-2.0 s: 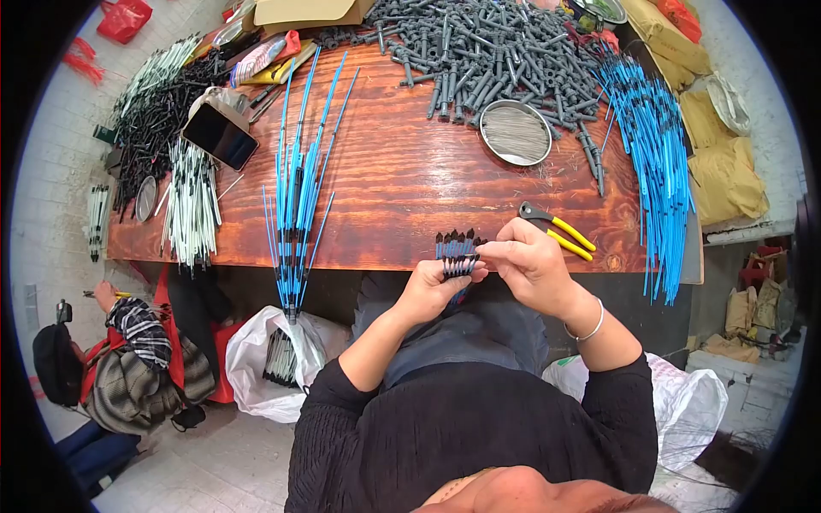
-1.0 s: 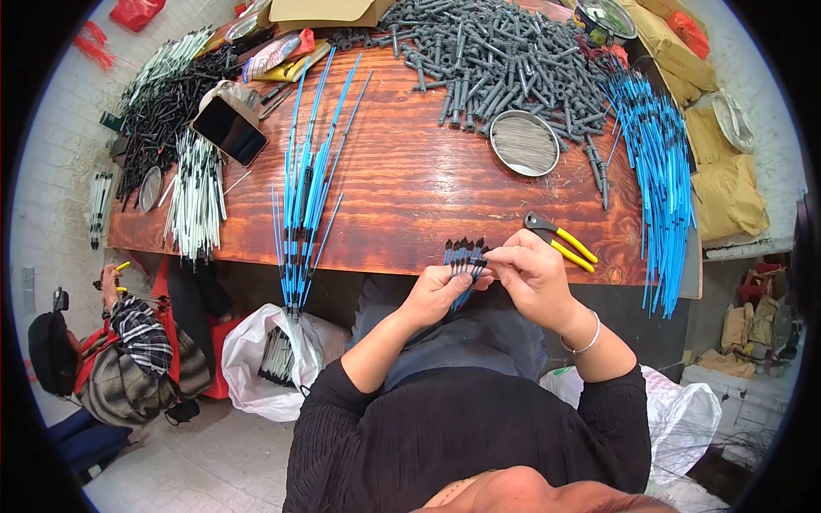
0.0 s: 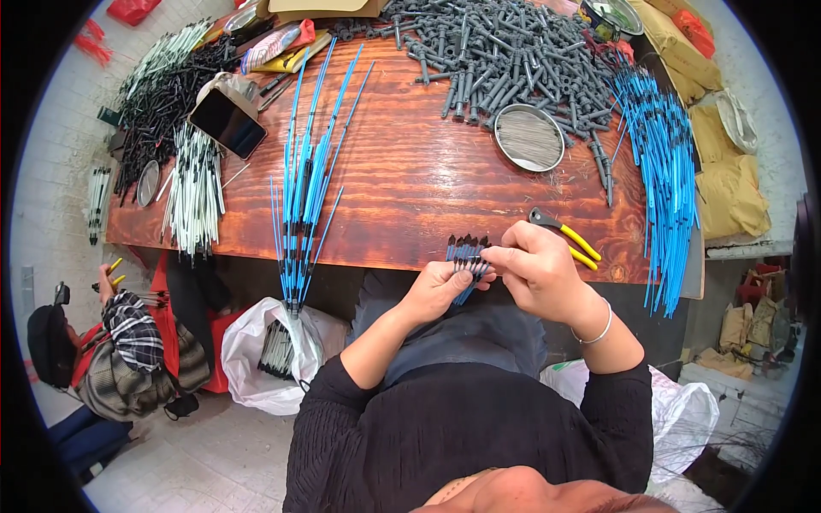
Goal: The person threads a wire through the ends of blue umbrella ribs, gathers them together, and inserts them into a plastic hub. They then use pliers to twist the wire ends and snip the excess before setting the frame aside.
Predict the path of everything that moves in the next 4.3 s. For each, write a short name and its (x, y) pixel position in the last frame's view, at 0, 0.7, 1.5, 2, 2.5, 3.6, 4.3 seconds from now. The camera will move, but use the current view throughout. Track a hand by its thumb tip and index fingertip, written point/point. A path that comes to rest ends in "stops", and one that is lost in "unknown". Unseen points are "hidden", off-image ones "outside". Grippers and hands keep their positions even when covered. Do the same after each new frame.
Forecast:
bundle of blue umbrella ribs: (468, 262) (468, 262) (468, 264) (465, 267) (465, 273) (427, 354) (431, 358)
thin metal wire: (477, 259) (471, 260) (487, 251) (477, 252) (469, 249) (380, 435) (402, 438)
left hand: (470, 273)/(490, 271) (468, 272)/(488, 276) (448, 248)/(490, 272) (447, 249)/(489, 272) (449, 252)/(487, 275) (444, 389)/(449, 380) (443, 395)/(445, 388)
right hand: (508, 266)/(492, 255) (496, 271)/(481, 254) (542, 257)/(542, 251) (538, 256)/(538, 251) (528, 203)/(532, 196) (461, 327)/(460, 323) (452, 310)/(447, 304)

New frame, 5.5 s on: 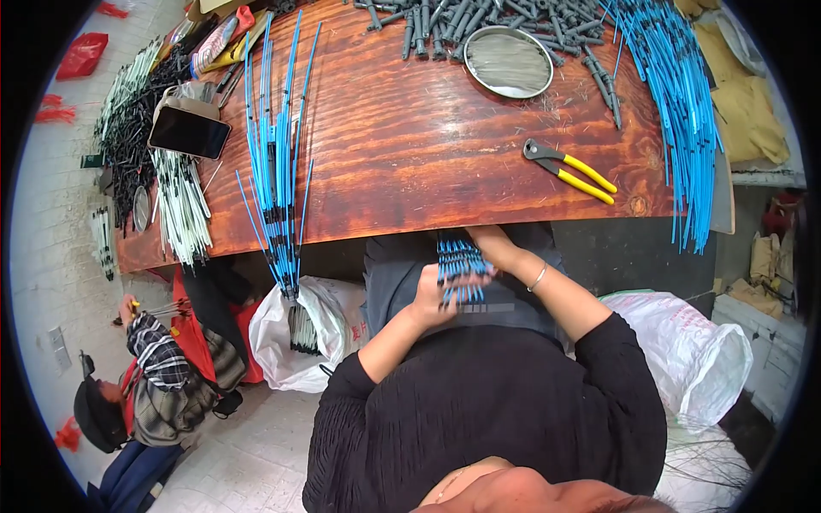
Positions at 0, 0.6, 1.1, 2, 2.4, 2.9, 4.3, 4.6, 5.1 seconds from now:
bundle of blue umbrella ribs: (460, 267) (457, 228) (453, 224) stops
thin metal wire: (477, 308) (454, 222) (453, 212) (444, 208) stops
thin metal wire: hidden hidden hidden (483, 187) (483, 188) (477, 188) (471, 189) (467, 189) (464, 191)
left hand: (478, 293)/(490, 284) (434, 219)/(480, 228) (429, 206)/(476, 219) (422, 202)/(475, 216) stops
right hand: (463, 255)/(455, 228) (516, 72)/(520, 72) (512, 68)/(516, 69) (513, 197)/(497, 187) (516, 197)/(503, 188) (504, 198)/(497, 189) (512, 208)/(504, 196) (500, 195)/(487, 187) (492, 199)/(493, 192)

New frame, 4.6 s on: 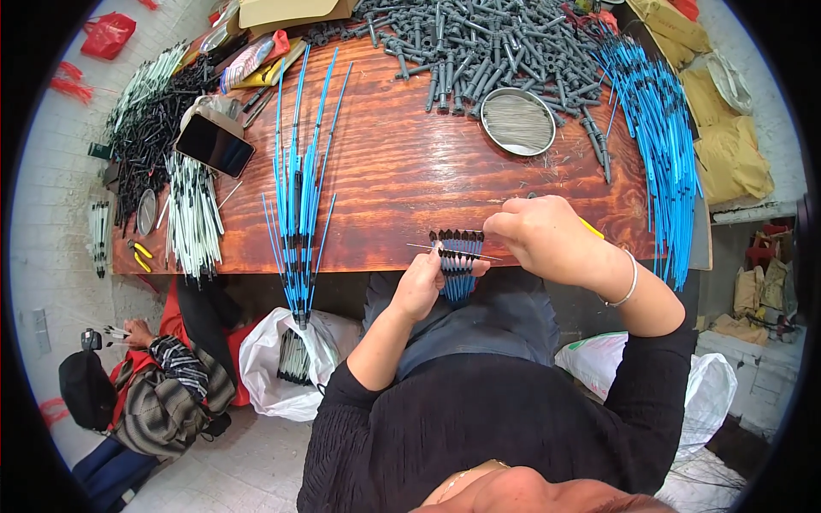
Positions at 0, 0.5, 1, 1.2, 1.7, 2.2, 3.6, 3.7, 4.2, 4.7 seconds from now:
bundle of blue umbrella ribs: (458, 261) (458, 262) (455, 263) (455, 264) (456, 264) (459, 265) (460, 263) (461, 261) (447, 321) (426, 375)
thin metal wire: (454, 252) (455, 253) (453, 256) (452, 258) (453, 259) (456, 259) (455, 256) (457, 254) (439, 377) (379, 459)
thin metal wire: (480, 233) (478, 234) (475, 236) (474, 237) (474, 238) (465, 241) (469, 237) (469, 234) (449, 352) (365, 460)
right hand: (507, 240)/(497, 232) (501, 242)/(502, 237) (514, 245)/(512, 241) (512, 247)/(510, 243) (513, 248)/(509, 242) (514, 257)/(464, 231) (504, 247)/(516, 230) (504, 268)/(512, 251) (502, 306)/(491, 234) (511, 372)/(431, 308)

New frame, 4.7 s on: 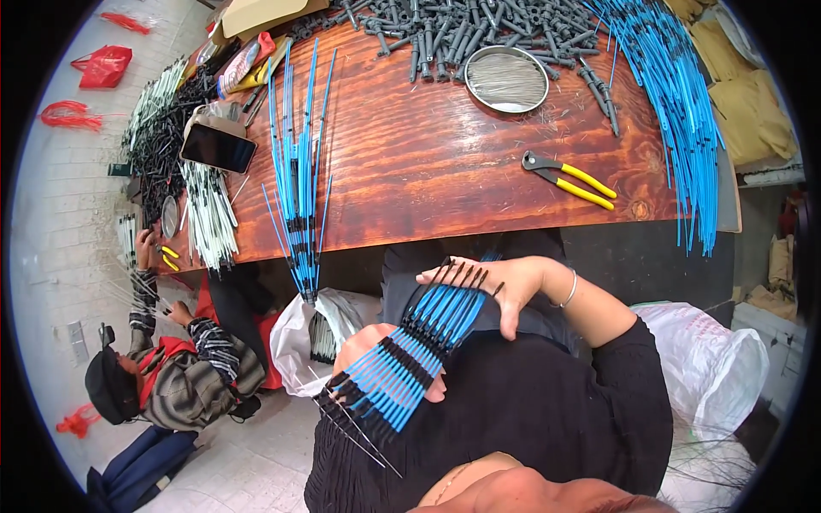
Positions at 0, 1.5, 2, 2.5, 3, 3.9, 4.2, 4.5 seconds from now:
bundle of blue umbrella ribs: (413, 349) (441, 251) (450, 234) (455, 231) (460, 235) (447, 227) stops
thin metal wire: (363, 433) hidden hidden (466, 244) (480, 253) (461, 259) stops
thin metal wire: (349, 433) hidden hidden (467, 236) (476, 244) (457, 245) stops
left hand: (400, 400)/(410, 398) (462, 269)/(442, 239) (482, 249)/(487, 229) (472, 261)/(477, 244) (475, 264)/(478, 243) (467, 262)/(466, 223) stops
right hand: (510, 346)/(424, 280) (422, 216)/(459, 214) (438, 248)/(461, 250) (455, 190)/(467, 183) (459, 209)/(441, 193) (528, 89)/(531, 90) (513, 147)/(509, 145) (503, 183)/(501, 183)

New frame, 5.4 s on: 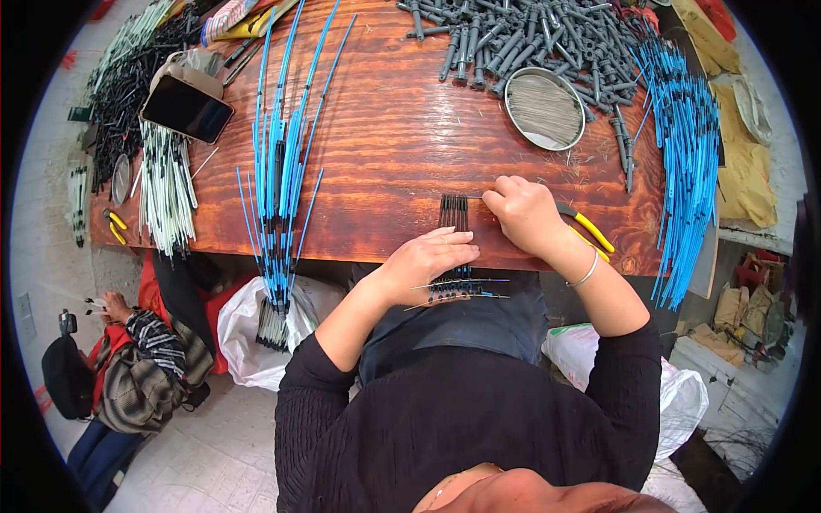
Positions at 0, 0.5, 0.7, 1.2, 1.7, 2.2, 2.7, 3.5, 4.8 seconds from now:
bundle of blue umbrella ribs: (454, 254) (456, 258) (456, 258) (453, 257) (450, 256) (509, 313) (478, 280) (493, 274) (444, 270)
thin metal wire: (458, 299) (461, 302) (463, 303) (464, 306) (460, 291) (534, 315) (488, 268) (481, 278) (451, 239)
thin metal wire: (460, 282) (463, 287) (464, 288) (463, 289) (455, 277) (499, 327) (477, 277) (478, 267) (448, 233)
thin metal wire: (472, 196) (455, 195) (453, 196) (454, 197) (452, 195) hidden hidden hidden hidden
left hand: (461, 293)/(479, 254) (459, 293)/(478, 255) (459, 292)/(477, 254) (458, 290)/(475, 254) (456, 287)/(473, 258) (481, 302)/(496, 283) (464, 308)/(469, 285) (482, 38)/(485, 35) (366, 239)/(378, 209)
right hand: (498, 208)/(497, 204) (490, 209)/(465, 191) (482, 211)/(463, 194) (496, 235)/(499, 200) (458, 303)/(457, 260) (478, 338)/(479, 313) (462, 298)/(460, 284) (479, 284)/(477, 274) (429, 279)/(424, 270)

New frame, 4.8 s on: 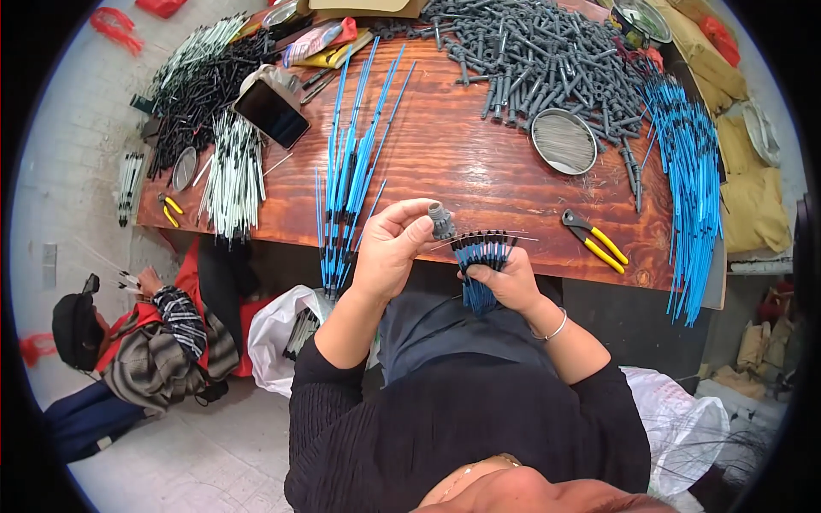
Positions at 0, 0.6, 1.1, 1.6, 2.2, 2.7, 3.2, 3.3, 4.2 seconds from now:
bundle of blue umbrella ribs: (481, 263) (478, 268) (482, 265) (482, 267) (475, 270) (474, 263) (474, 258) (475, 258) (469, 286)
thin metal wire: (488, 237) (482, 247) (487, 248) (480, 256) (469, 264) (468, 254) (468, 248) (468, 248) (463, 282)
thin metal wire: (485, 232) (475, 241) (483, 242) (487, 246) (482, 252) (484, 249) (483, 238) (483, 238) (471, 272)
grey plastic hub: (440, 222) (439, 233) (446, 234) (448, 246) (444, 255) (447, 259) (446, 255) (447, 256) (448, 288)
left hand: (423, 221)/(432, 203) (452, 256)/(438, 211) (451, 251)/(441, 208) (468, 273)/(445, 225) (459, 274)/(449, 240) (457, 277)/(452, 242) (461, 272)/(450, 236) (461, 275)/(454, 237) (432, 314)/(454, 275)
right hand: (468, 269)/(464, 263) (460, 278)/(455, 264) (465, 277)/(456, 258) (466, 274)/(458, 265) (460, 281)/(456, 278) (463, 273)/(465, 267) (462, 266)/(465, 262) (464, 269)/(465, 266) (462, 300)/(467, 295)

